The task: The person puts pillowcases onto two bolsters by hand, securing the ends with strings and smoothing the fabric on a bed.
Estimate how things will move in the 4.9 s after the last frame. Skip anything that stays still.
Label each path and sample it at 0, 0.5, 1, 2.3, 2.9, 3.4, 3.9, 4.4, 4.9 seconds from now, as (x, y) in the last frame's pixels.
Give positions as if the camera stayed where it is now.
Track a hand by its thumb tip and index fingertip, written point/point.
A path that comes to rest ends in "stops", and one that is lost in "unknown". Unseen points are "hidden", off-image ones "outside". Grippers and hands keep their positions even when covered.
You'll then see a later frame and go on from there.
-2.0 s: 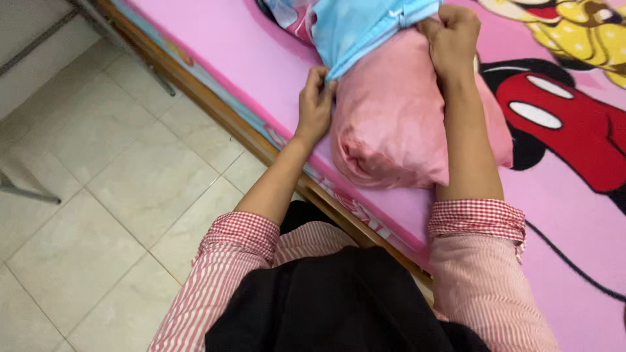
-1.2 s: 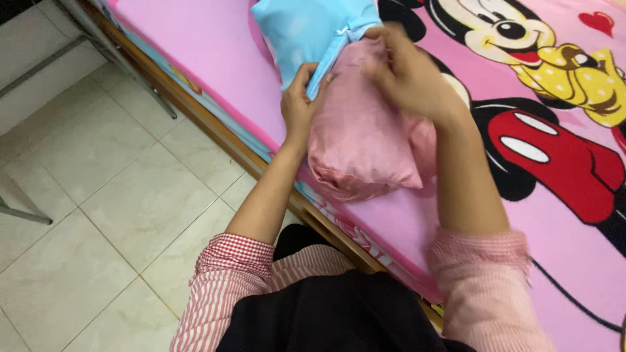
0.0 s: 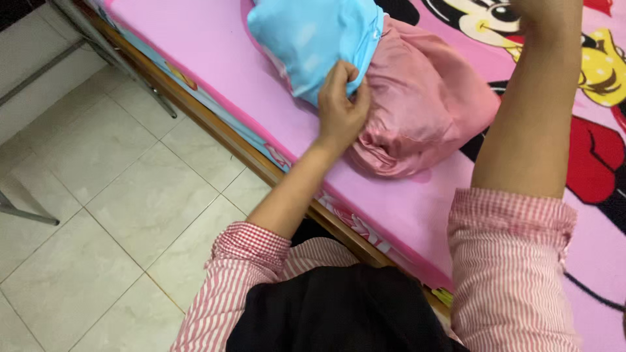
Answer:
pink bolster: (421, 98) (404, 86) (381, 95) (385, 110) (395, 90) (377, 95) (377, 106) (410, 108) (382, 116)
blue floral bolster pillowcase: (313, 39) (315, 9) (310, 2) (364, 39) (341, 20) (315, 27) (313, 42) (312, 54) (365, 40)
left hand: (359, 82)/(349, 84) (339, 73)/(331, 63) (335, 39)/(328, 19) (350, 106)/(337, 64) (352, 109)/(341, 88) (317, 94)/(306, 84) unknown
right hand: outside (445, 72)/(455, 60) (388, 96)/(391, 47) (353, 191)/(393, 127) (407, 94)/(415, 69) (326, 134)/(333, 127) (311, 150)/(312, 137) (336, 128)/(333, 111) (400, 101)/(406, 83)

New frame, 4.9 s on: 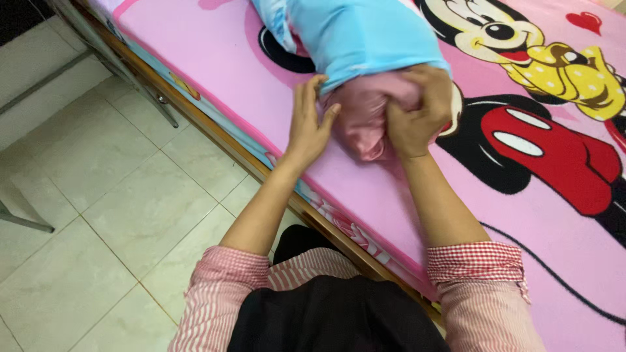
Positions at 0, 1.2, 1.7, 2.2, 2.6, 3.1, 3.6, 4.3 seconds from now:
pink bolster: (377, 108) (403, 98) (382, 104) (359, 87) (371, 96) hidden hidden hidden
blue floral bolster pillowcase: (362, 34) (345, 54) (319, 52) (282, 59) (294, 56) (352, 64) (360, 59) (357, 64)
left hand: (338, 97)/(324, 77) (351, 119)/(344, 129) (323, 156)/(325, 157) (350, 72)/(349, 43) (373, 50)/(364, 50) (362, 124)/(370, 94) (378, 94)/(371, 82) (378, 113)/(380, 94)
right hand: (393, 93)/(399, 76) (356, 68)/(382, 57) (339, 72)/(353, 62) (296, 114)/(301, 85) (312, 125)/(320, 90) (345, 107)/(358, 83) (360, 115)/(370, 88) (392, 103)/(395, 98)

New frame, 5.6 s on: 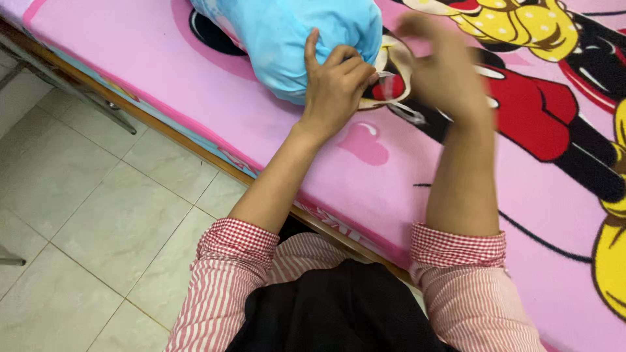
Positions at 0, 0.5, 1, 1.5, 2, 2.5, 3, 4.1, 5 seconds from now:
blue floral bolster pillowcase: (293, 34) (289, 35) (292, 31) (291, 35) (291, 32) (290, 30) (283, 38) (290, 49) (292, 47)
left hand: (374, 75)/(370, 77) (369, 79)/(366, 77) (356, 76)/(359, 74) (353, 79)/(354, 75) (348, 80)/(354, 67) (338, 64)/(341, 56) (346, 91)/(341, 82) (333, 106)/(339, 88) (346, 101)/(344, 97)
right hand: (399, 60)/(415, 21) (419, 32)/(403, 70) (407, 73)/(418, 99) (369, 80)/(371, 87) (368, 67)/(371, 75) (371, 62)/(370, 66) (360, 61)/(358, 60) (348, 94)/(350, 87) (354, 103)/(353, 95)

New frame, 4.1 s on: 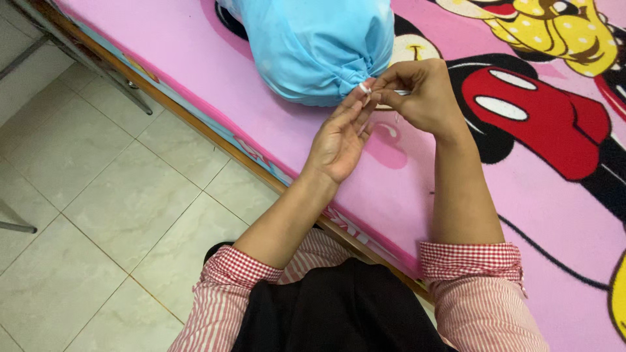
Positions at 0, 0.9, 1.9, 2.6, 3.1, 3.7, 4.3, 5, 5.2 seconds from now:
blue floral bolster pillowcase: (315, 41) (318, 40) (309, 23) outside outside outside outside outside outside
left hand: (355, 104)/(363, 86) (370, 100)/(369, 96) (358, 92)/(361, 71) (327, 65)/(311, 18) (348, 46)/(353, 46) outside outside outside outside
right hand: (372, 93)/(375, 86) (377, 103)/(377, 94) (398, 87)/(391, 77) outside outside outside outside outside outside

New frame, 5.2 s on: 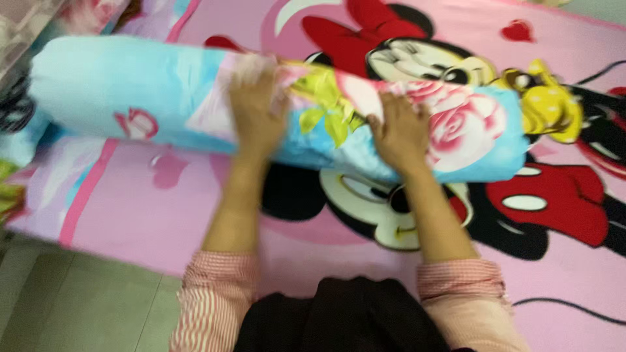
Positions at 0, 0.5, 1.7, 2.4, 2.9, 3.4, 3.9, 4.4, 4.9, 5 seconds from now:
blue floral bolster pillowcase: (279, 110) (276, 102) (322, 140) (335, 135) (349, 113) (345, 106) (334, 107) (334, 115) (332, 130) (334, 133)
left hand: (283, 97)/(277, 76) (202, 72)/(200, 84) (297, 88)/(285, 85) (264, 98)/(255, 108) (275, 105)/(270, 115) (369, 57)/(358, 24) (481, 108)/(480, 69) (449, 185)/(470, 109) (437, 171)/(437, 141) (434, 170)/(439, 149)
right hand: (362, 114)/(380, 83) (393, 75)/(401, 80) (435, 108)/(454, 99) (421, 157)/(443, 123) (484, 83)/(500, 84) (422, 125)/(443, 113) (518, 129)/(533, 113) (480, 111)/(497, 112) (480, 150)/(509, 132) (484, 143)/(506, 147)

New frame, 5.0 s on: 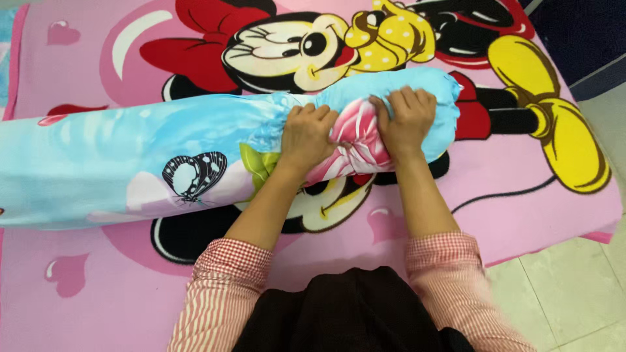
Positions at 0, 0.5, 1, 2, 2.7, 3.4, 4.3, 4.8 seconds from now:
blue floral bolster pillowcase: (230, 152) (242, 163) (247, 178) (248, 140) (242, 139) (237, 120) (238, 124) (239, 112)
left hand: (340, 144)/(333, 123) (389, 170)/(369, 122) (376, 140)/(354, 95) (335, 70)/(306, 84) (339, 142)/(311, 101) (347, 101)/(329, 69) (314, 159)/(297, 124) (249, 149)/(213, 101)
right hand: (372, 99)/(391, 95) (412, 153)/(438, 100) (376, 126)/(377, 91) (338, 153)/(359, 105) (406, 127)/(438, 76) (393, 84)/(401, 59) (351, 111)/(359, 84) (330, 139)/(336, 98)

